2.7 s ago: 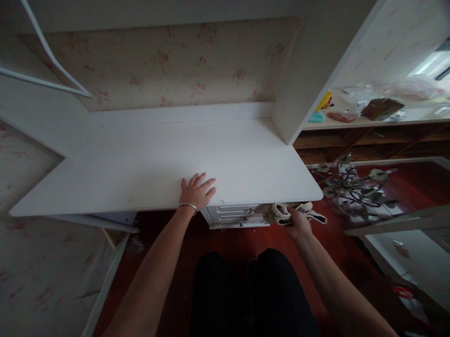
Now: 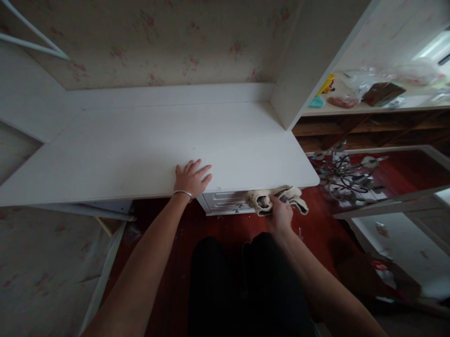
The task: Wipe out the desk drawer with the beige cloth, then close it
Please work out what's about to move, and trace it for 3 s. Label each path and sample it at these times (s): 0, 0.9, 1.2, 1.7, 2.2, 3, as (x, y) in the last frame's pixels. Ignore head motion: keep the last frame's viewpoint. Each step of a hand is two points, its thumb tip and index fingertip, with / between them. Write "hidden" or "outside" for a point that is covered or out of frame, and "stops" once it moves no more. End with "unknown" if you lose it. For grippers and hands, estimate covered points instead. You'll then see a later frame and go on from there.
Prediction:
beige cloth with dark trim: (276, 200) (267, 204) (288, 198) (211, 208) (235, 207) (281, 206)
right hand: (268, 195)/(273, 192) (265, 200)/(271, 200) (278, 194)/(284, 192) (213, 204)/(216, 199) unknown

